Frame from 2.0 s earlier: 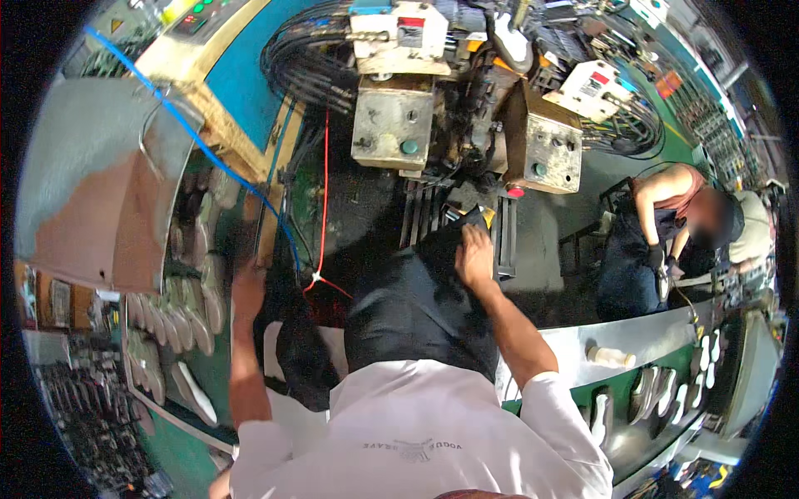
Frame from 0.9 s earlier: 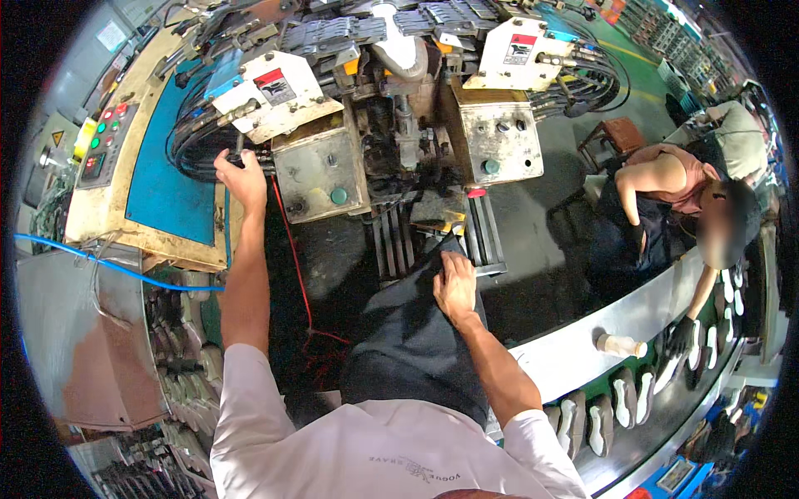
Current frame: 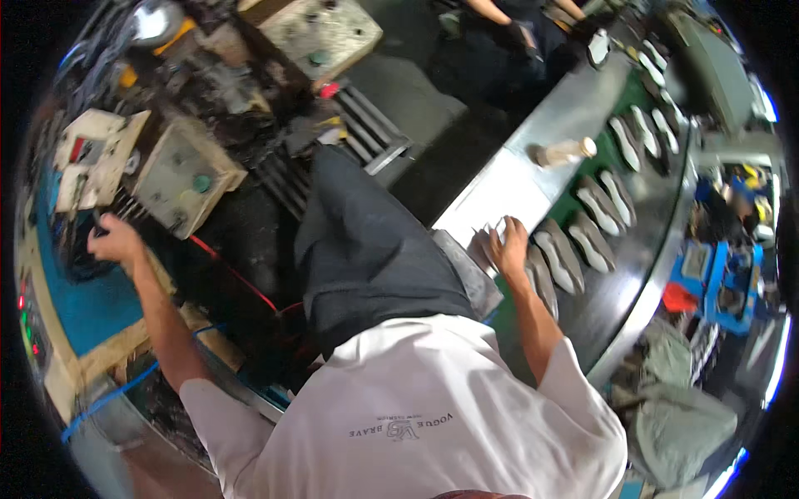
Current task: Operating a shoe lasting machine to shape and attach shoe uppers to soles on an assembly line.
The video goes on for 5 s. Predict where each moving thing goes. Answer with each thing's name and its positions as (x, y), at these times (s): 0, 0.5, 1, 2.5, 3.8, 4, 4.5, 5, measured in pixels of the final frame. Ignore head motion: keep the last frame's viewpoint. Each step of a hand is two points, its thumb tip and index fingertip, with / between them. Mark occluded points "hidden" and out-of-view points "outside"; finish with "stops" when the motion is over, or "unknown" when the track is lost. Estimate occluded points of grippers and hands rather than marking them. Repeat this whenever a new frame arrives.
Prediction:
grey-brown shoe on a last with white insole: (152, 22) (152, 22) (200, 59) (334, 253) (329, 265) (335, 260) (371, 246) (353, 232)
metal lasting pliers: (492, 241) (489, 221) (415, 198) (348, 212) (379, 243) (380, 256) (387, 163) (375, 191)
left hand: (104, 213)/(96, 230) (170, 207)/(173, 201) (181, 49)/(204, 49) (339, 268)/(338, 243) (345, 276)/(340, 249) (346, 271)/(346, 250) (372, 265)/(349, 223) (344, 251)/(334, 248)
right hand: (492, 232)/(507, 218) (493, 226)/(489, 226) (410, 215)/(405, 213) (390, 216)/(388, 202) (394, 255)/(401, 241) (389, 265)/(398, 243) (390, 176)/(393, 162) (383, 201)/(388, 193)

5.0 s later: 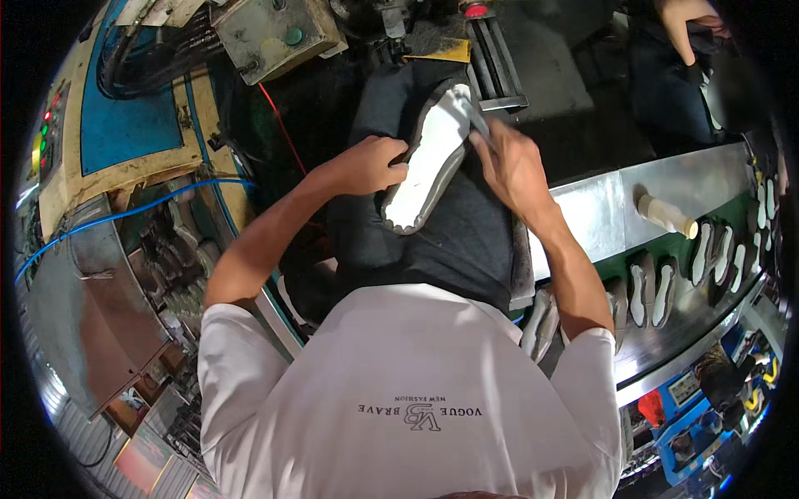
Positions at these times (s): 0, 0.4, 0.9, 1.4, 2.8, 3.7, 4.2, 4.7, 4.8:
grey-brown shoe on a last with white insole: (431, 156) (442, 156) (438, 145) (436, 140) (430, 160) (421, 166) (356, 187) (236, 341) (248, 360)
metal lasting pliers: (482, 126) (464, 173) (450, 174) (449, 173) (458, 154) (444, 163) (411, 141) (395, 158) (399, 157)
left hand: (407, 170)/(398, 162) (414, 183)/(412, 153) (445, 199)/(414, 151) (444, 200)/(413, 152) (437, 204)/(417, 150) (441, 216)/(414, 146) (367, 207)/(383, 160) (276, 330)/(250, 341) (286, 352)/(262, 347)
right hand: (476, 140)/(486, 135) (482, 197)/(497, 202) (484, 194)/(491, 188) (483, 197)/(490, 192) (511, 170)/(513, 154) (512, 170)/(513, 152) (488, 126)/(483, 114) (477, 123)/(470, 106) (476, 130)/(469, 112)

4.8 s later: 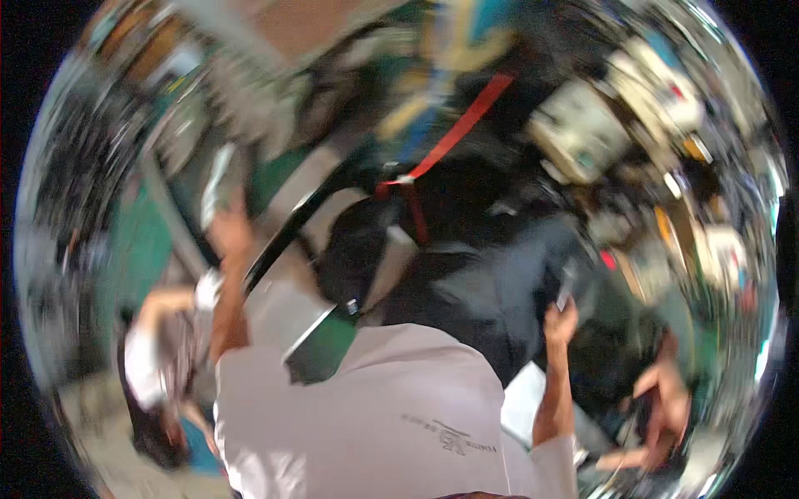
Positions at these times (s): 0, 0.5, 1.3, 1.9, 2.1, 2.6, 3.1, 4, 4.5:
metal lasting pliers: (566, 287) (534, 385) (518, 410) stops
grey-brown shoe on a last with white insole: hidden hidden hidden hidden hidden hidden hidden (410, 401) (443, 431)
left hand: (241, 220)/(236, 189) (294, 142)/(292, 135) (745, 113)/(747, 113) unknown
right hand: (553, 305)/(560, 295) (514, 383)/(522, 389) (662, 332)/(666, 335) unknown

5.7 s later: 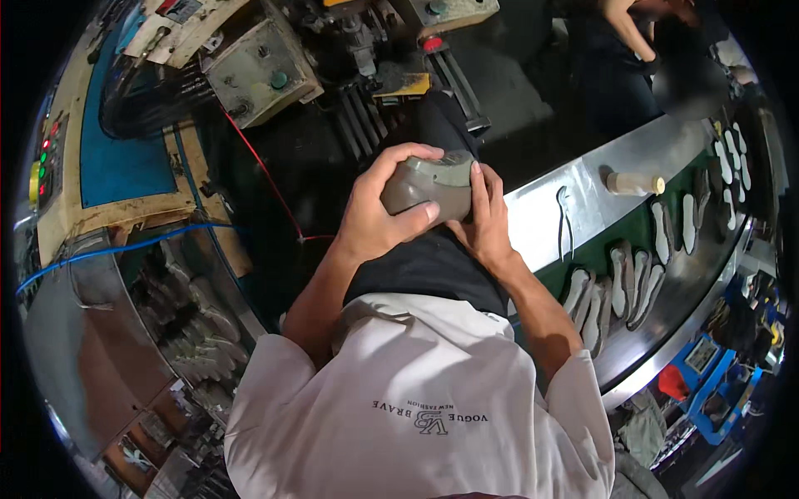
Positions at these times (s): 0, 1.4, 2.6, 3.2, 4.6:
grey-brown shoe on a last with white insole: (431, 187) outside outside outside outside
grey-brown shoe on a last with white insole: (577, 297) hidden hidden hidden (485, 181)
left hand: (435, 214)/(432, 145) (382, 156)/(371, 131) (472, 125)/(471, 123) (451, 122)/(452, 121) (480, 131)/(479, 97)
right hand: (447, 218)/(472, 161) outside outside (417, 74)/(419, 36) (483, 203)/(508, 165)

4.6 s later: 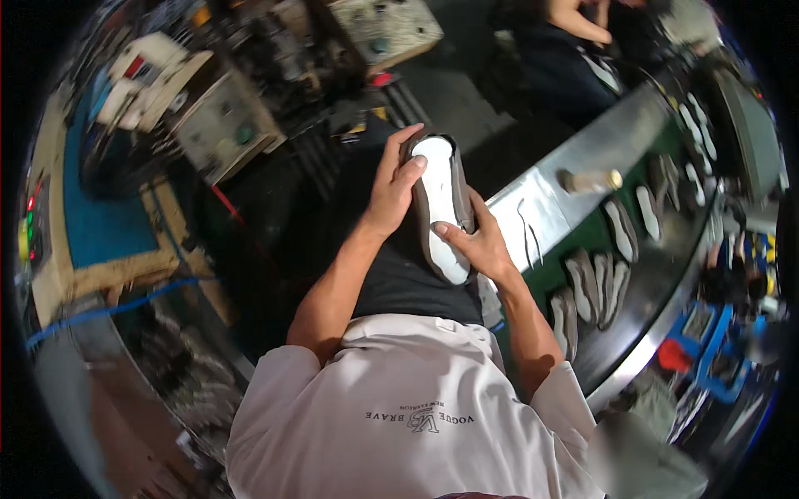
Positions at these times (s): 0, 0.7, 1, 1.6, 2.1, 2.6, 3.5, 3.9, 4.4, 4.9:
grey-brown shoe on a last with white insole: outside outside outside outside outside outside (225, 250) (243, 260) (266, 210) (273, 167)
grey-brown shoe on a last with white insole: (441, 206) (353, 197) (377, 181) (389, 179) (395, 163) (435, 103) (248, 14) (247, 11) outside outside
left hand: (424, 164)/(421, 131) (344, 194)/(342, 161) (357, 140)/(351, 127) (353, 141)/(353, 138) (263, 113)/(275, 111) (228, 10)/(251, 13) (216, 275)/(251, 242) (233, 273)/(265, 246) (259, 223)/(285, 215) (271, 183)/(293, 177)
right hand: (439, 229)/(459, 187) (389, 229)/(393, 166) (408, 239)/(397, 175) (424, 240)/(390, 207) (422, 224)/(401, 182) (449, 173)/(441, 122) (279, 70)/(248, 32) (273, 58)/(252, 27) (244, 8)/outside outside

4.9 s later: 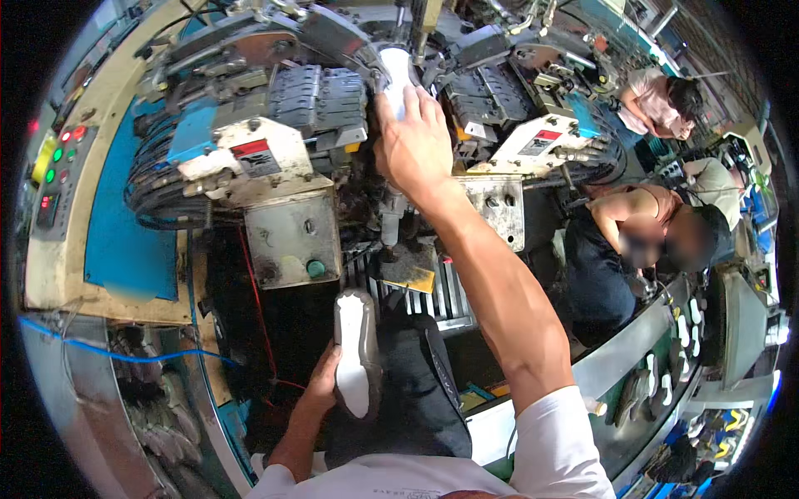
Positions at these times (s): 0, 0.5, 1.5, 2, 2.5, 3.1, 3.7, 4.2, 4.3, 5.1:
grey-brown shoe on a last with white insole: (356, 353) (297, 408) hidden hidden hidden hidden hidden hidden hidden hidden
grey-brown shoe on a last with white insole: (397, 90) (409, 121) stops
grey-brown shoe on a last with white insole: hidden hidden hidden outside (479, 498) (505, 468) (443, 432) (440, 424) (435, 426) (524, 408)
left hand: (335, 345)/(353, 341) (287, 401)/(288, 385) (227, 484)/(217, 483) (355, 351)/(357, 338) (440, 390)/(447, 383) (512, 446)/(521, 425) (435, 407)/(436, 367) (441, 450)/(448, 395) (438, 446)/(446, 400) (403, 355)/(412, 331)
right hand: (390, 124)/(388, 89) (415, 313)/(411, 294) (409, 357)/(406, 336) (520, 450)/(539, 442) outside (491, 475)/(510, 458) (437, 446)/(441, 403) (434, 430)/(469, 397) (430, 431)/(464, 403) (509, 412)/(518, 385)

